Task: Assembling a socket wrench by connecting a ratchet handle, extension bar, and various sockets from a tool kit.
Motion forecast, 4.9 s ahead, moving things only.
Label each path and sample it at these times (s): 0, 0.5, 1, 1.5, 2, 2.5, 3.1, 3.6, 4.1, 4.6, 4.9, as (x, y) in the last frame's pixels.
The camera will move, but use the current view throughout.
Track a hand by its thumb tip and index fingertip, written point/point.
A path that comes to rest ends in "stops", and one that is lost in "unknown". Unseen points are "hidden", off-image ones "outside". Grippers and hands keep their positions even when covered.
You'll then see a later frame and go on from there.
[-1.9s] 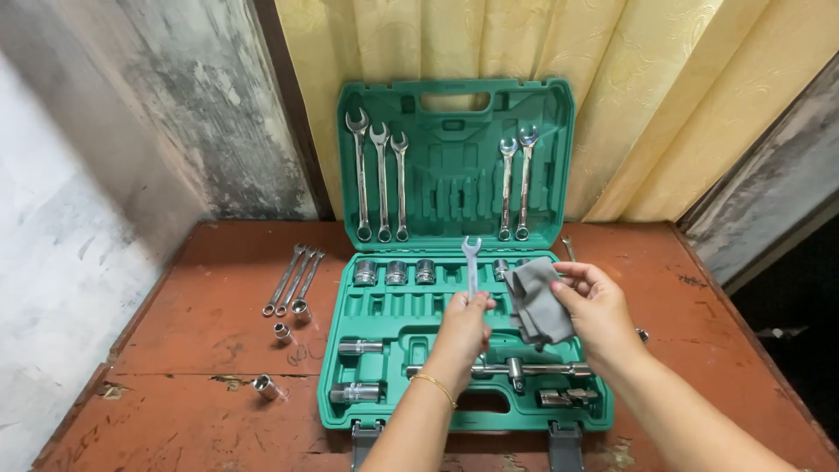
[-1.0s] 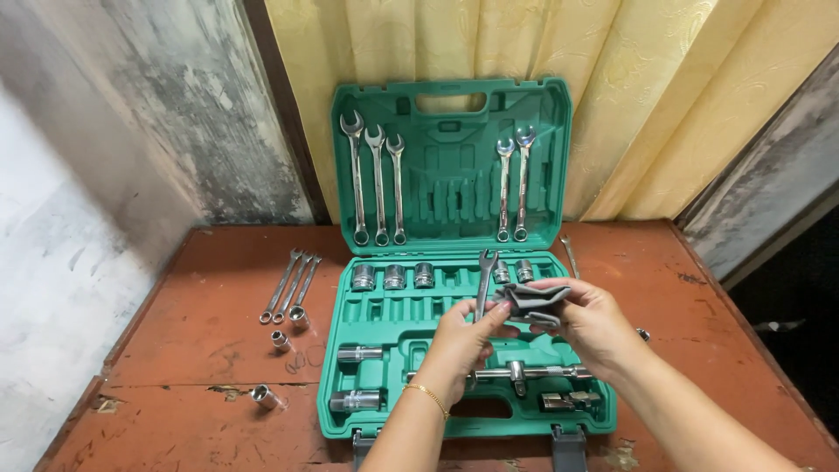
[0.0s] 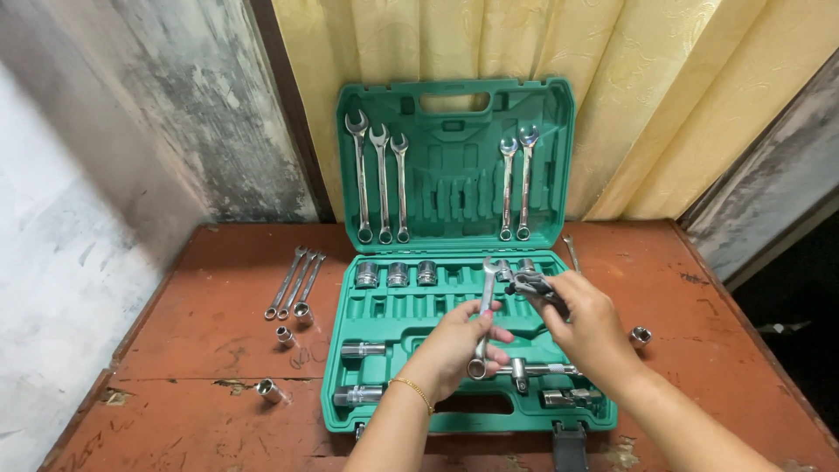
silver combination wrench: (484, 319) (536, 330) (526, 337) (525, 329) (532, 335) (518, 326) (527, 329) (531, 328) (538, 330) stops
folded grey cloth: (535, 290) (558, 284) (581, 288) (570, 291) (566, 296) (566, 301) (578, 302) stops
left hand: (489, 315)/(502, 309) (525, 337)/(541, 350) (519, 344)/(526, 358) (516, 339)/(523, 362) (519, 344)/(525, 368) (501, 333)/(482, 367) (514, 334)/(514, 365) (523, 337)/(528, 353) (529, 342)/(529, 362) stops
right hand: (539, 301)/(529, 284) (565, 290)/(557, 273) (580, 285)/(579, 282) (571, 285)/(557, 280) (568, 290)/(555, 280) (569, 291)/(550, 285) (581, 296)/(562, 290) (588, 298)/(570, 289) (585, 295)/(567, 286) stops

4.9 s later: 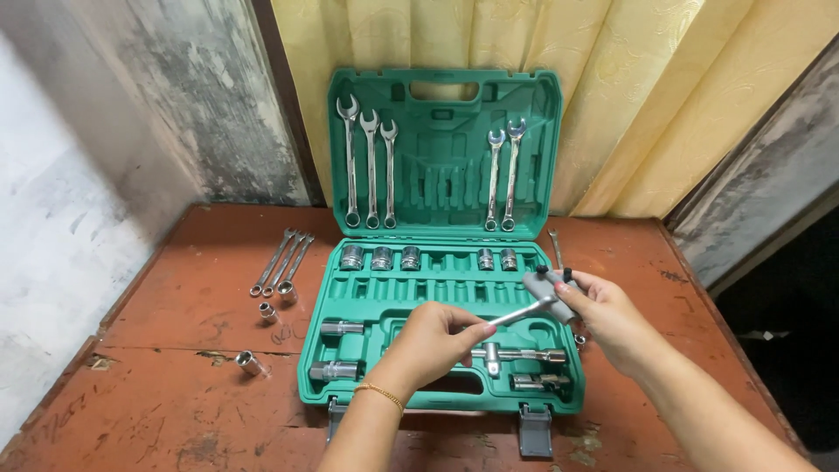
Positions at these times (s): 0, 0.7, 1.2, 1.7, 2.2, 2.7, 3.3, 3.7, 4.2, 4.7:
silver combination wrench: (506, 319) (495, 314) (495, 312) (497, 312) (500, 314) (470, 307) (441, 299) (448, 298) (457, 301) (461, 314)
folded grey cloth: (552, 292) (546, 295) (547, 295) (548, 295) (547, 297) (533, 302) (543, 284) (534, 294) (533, 318) (486, 303)
left hand: (495, 328)/(498, 343) (479, 322)/(483, 327) (480, 323)/(483, 332) (484, 322)/(488, 331) (485, 320)/(486, 332) (461, 317)/(458, 330) (443, 309)/(428, 315) (451, 305)/(428, 313) (457, 306)/(442, 310) (471, 322)/(454, 320)
right hand: (555, 285)/(541, 278) (550, 285)/(542, 274) (553, 288)/(547, 276) (553, 286)/(548, 274) (552, 286)/(546, 276) (540, 294)/(539, 284) (547, 286)/(552, 271) (537, 295)/(545, 273) (532, 320)/(534, 302) (484, 305)/(488, 278)

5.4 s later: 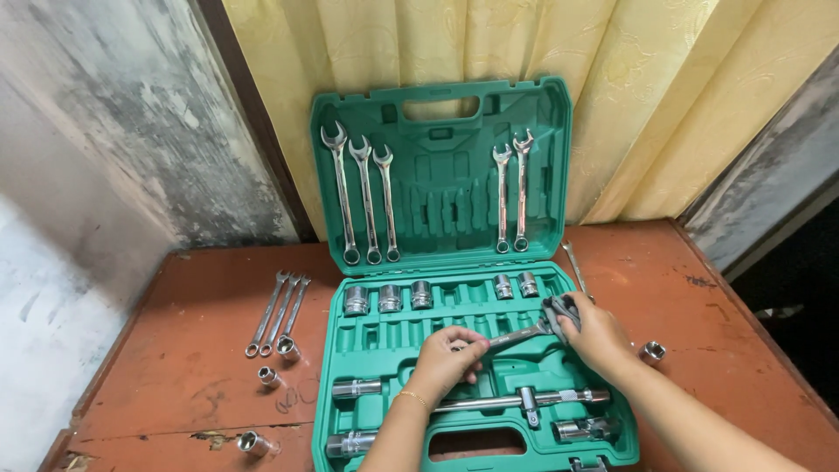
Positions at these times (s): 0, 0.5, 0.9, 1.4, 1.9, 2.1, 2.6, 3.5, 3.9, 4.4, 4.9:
folded grey cloth: (561, 315) (561, 317) (562, 316) (561, 317) (562, 310) (527, 320) (484, 329) (554, 313) (487, 321) (532, 317) (561, 317)
left hand: (489, 346)/(484, 347) (455, 331)/(460, 336) (452, 333)/(453, 344) (452, 335)/(453, 332) (454, 337)/(456, 330) (454, 340)/(456, 331) stops
right hand: (561, 318)/(567, 299) (561, 318)/(567, 300) (560, 318)/(566, 299) (559, 319)/(565, 300) (559, 310)/(565, 297) (526, 322)/(531, 303) (483, 333)/(484, 311) (553, 312)/(559, 296) (492, 324)/(495, 314) (532, 322)/(532, 302) (561, 320)/(564, 299)

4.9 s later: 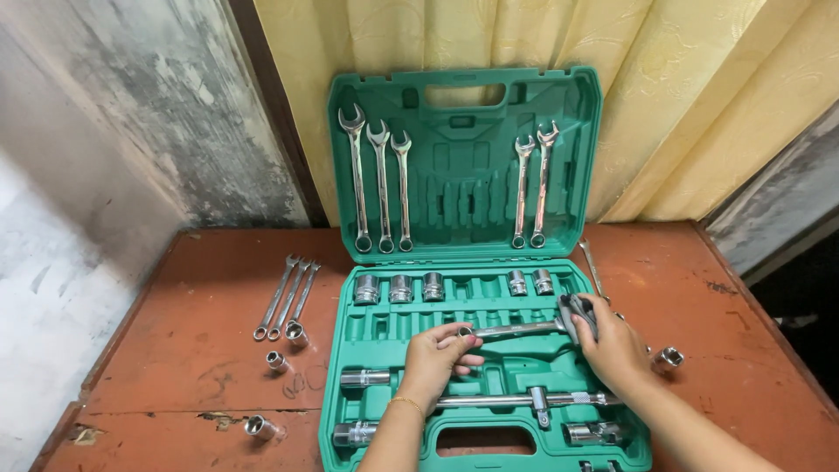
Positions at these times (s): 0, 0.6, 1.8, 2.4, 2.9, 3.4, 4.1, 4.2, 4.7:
folded grey cloth: (575, 316) (575, 316) (484, 328) (574, 315) stops
right hand: (575, 319)/(579, 299) (575, 319)/(580, 297) (489, 333)/(485, 310) (574, 317)/(578, 301) stops

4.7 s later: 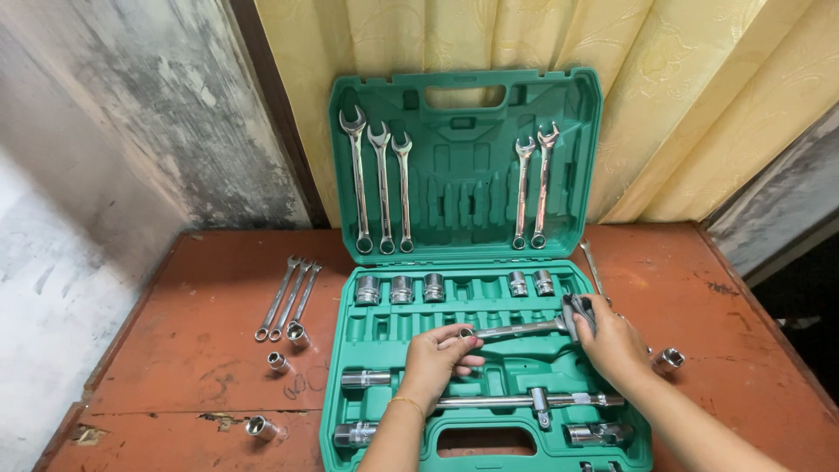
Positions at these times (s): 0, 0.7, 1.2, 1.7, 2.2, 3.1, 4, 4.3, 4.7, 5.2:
folded grey cloth: (577, 316) (518, 321) (521, 321) (523, 321) (526, 322) (557, 315) (559, 315) (558, 314) (500, 321) (566, 315)
right hand: (577, 315)/(582, 300) (517, 324)/(518, 307) (519, 324)/(521, 306) (521, 324)/(523, 305) (524, 324)/(527, 305) (557, 315)/(564, 303) (561, 317)/(565, 301) (558, 315)/(563, 300) (504, 324)/(507, 310) (566, 316)/(573, 306)

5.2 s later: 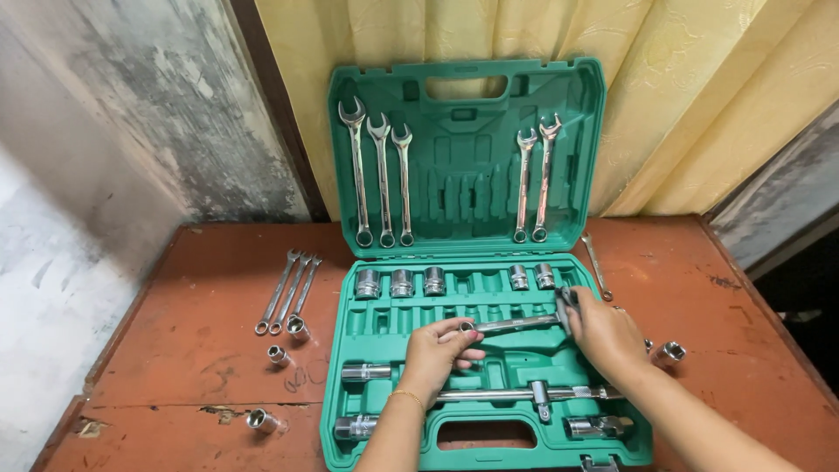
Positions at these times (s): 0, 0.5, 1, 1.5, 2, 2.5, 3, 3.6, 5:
folded grey cloth: (566, 308) (575, 310) (576, 310) (575, 310) (576, 310) (506, 316) (540, 313) (502, 316) (524, 317)
right hand: (567, 310)/(573, 300) (577, 313)/(581, 293) (576, 314)/(580, 294) (576, 313)/(580, 293) (576, 314)/(580, 294) (514, 319)/(512, 304) (540, 317)/(538, 300) (504, 315)/(512, 314) (517, 321)/(525, 314)

